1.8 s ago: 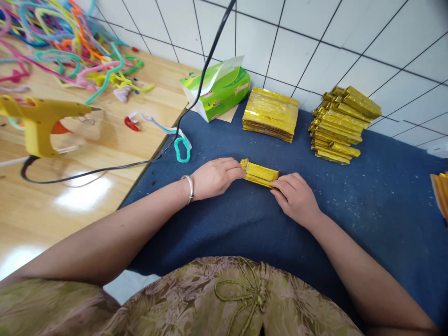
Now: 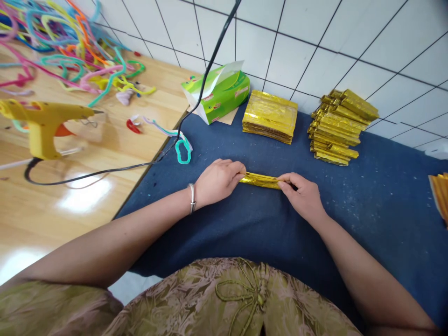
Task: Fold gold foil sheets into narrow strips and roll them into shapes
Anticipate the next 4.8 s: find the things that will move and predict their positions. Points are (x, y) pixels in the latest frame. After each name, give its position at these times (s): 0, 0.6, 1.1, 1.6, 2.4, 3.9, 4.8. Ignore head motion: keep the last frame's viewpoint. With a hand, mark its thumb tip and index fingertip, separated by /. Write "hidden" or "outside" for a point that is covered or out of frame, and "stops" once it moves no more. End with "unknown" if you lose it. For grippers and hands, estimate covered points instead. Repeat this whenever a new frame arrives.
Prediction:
folded gold foil sheet: (260, 180) (259, 179) (260, 182) (261, 185) (261, 181) (263, 193) (262, 183)
left hand: (243, 175)/(243, 177) (244, 172)/(242, 173) (246, 177)/(242, 176) (244, 182)/(244, 183) (244, 177)/(245, 175) (252, 190)/(254, 189) (251, 182)/(246, 180)
right hand: (283, 184)/(277, 183) (280, 181)/(278, 180) (279, 182)/(278, 181) (279, 185)/(276, 182) (281, 189)/(277, 184) (270, 195)/(266, 193) (277, 192)/(274, 193)

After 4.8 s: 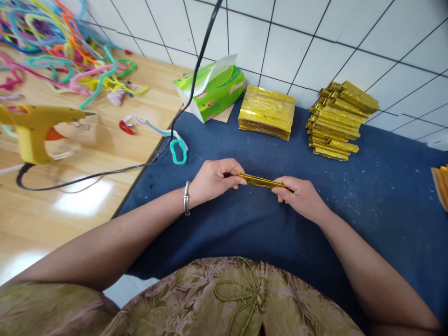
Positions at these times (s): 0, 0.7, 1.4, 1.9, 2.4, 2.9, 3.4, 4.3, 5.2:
folded gold foil sheet: (259, 181) (258, 180) (256, 178) (258, 174) stops
left hand: (247, 181)/(243, 179) (247, 181)/(244, 180) (247, 181)/(249, 170) (241, 175)/(245, 173) (240, 175)/(244, 174) (237, 178)/(242, 177) (240, 178)/(241, 177) (237, 176)/(238, 177) (236, 177)/(242, 173)
right hand: (275, 190)/(272, 191) (276, 189)/(270, 184) (274, 188)/(270, 178) (279, 184)/(274, 179) (278, 182)/(272, 182) (278, 188)/(269, 184) (276, 183)/(272, 182) (275, 177)/(277, 182) (274, 177)/(282, 183)

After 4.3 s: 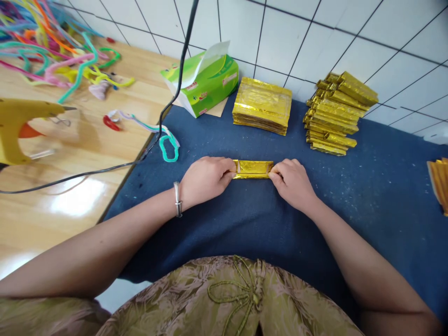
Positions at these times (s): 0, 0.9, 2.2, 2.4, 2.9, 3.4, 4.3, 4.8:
folded gold foil sheet: (253, 169) (252, 170) (252, 168) (251, 168) (251, 169) (252, 178) (259, 181) (252, 175)
left hand: (232, 173)/(232, 175) (231, 174)/(237, 170) (243, 188)/(252, 179) (243, 189)/(251, 180) (240, 191)/(247, 181) (244, 186)/(249, 174) (247, 203)/(255, 187) (233, 185)/(248, 171)
right hand: (271, 173)/(273, 179) (271, 173)/(279, 179) (273, 174)/(278, 179) (263, 185)/(259, 175) (263, 194)/(254, 181) (243, 227)/(233, 209) (270, 188)/(266, 169) (272, 184)/(264, 171)

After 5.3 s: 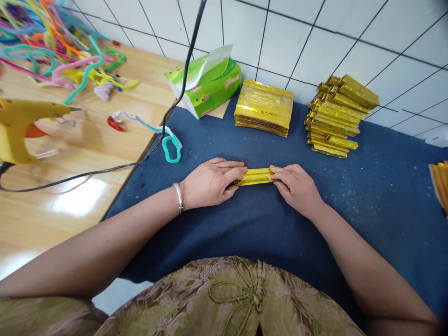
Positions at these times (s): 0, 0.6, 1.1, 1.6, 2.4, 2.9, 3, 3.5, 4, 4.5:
folded gold foil sheet: (255, 175) (255, 174) (255, 174) (255, 174) (255, 173) (255, 173) (256, 174) (256, 176) (260, 177) (289, 168)
left hand: (236, 185)/(246, 176) (239, 179)/(237, 183) (237, 176)/(240, 173) (237, 178)/(243, 177) (239, 182)/(241, 180) (241, 175)/(238, 174) (241, 172)/(237, 172) (242, 178)/(238, 177) (251, 181)/(256, 171) (283, 165)/(283, 166)
right hand: (277, 182)/(271, 179) (276, 177)/(272, 179) (276, 175)/(276, 174) (277, 173)/(272, 173) (277, 182)/(266, 175) (273, 176)/(270, 178) (272, 173)/(272, 177) (271, 179)/(268, 175) (271, 182)/(272, 181) (291, 170)/(291, 175)

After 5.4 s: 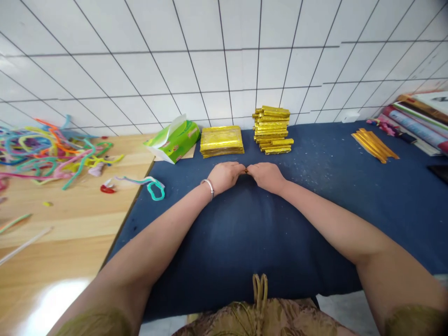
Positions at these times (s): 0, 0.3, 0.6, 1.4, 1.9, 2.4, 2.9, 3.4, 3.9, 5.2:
folded gold foil sheet: (246, 172) (243, 171) (243, 168) (245, 164) (248, 172) (246, 156) (254, 177) (246, 164) (242, 162) (246, 171)
left hand: (243, 173)/(244, 173) (238, 172)/(242, 171) (230, 169)/(239, 168) (230, 166)/(235, 166) (243, 174)/(244, 176) (231, 157)/(228, 155) (256, 178)/(257, 168) (237, 159)/(227, 150) (228, 159)/(226, 152) (240, 171)/(237, 172)
right hand: (250, 173)/(252, 176) (251, 173)/(247, 173) (250, 172)/(249, 171) (252, 166)/(258, 169) (243, 176)/(246, 174) (259, 159)/(263, 161) (257, 172)/(253, 172) (253, 171)/(255, 171) (258, 165)/(259, 169) (251, 175)/(254, 176)

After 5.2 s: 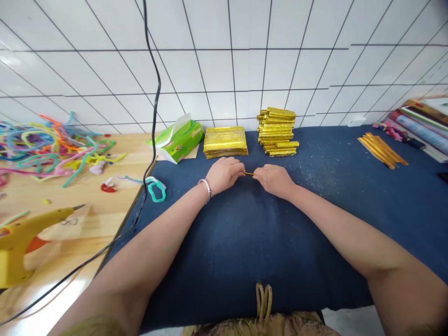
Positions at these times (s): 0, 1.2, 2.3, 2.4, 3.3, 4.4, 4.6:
left hand: (244, 173)/(242, 174) (236, 171)/(238, 170) (247, 180)/(247, 182) (247, 179)/(248, 181) (244, 178)/(246, 179) (232, 169)/(238, 168) (232, 169)/(238, 169)

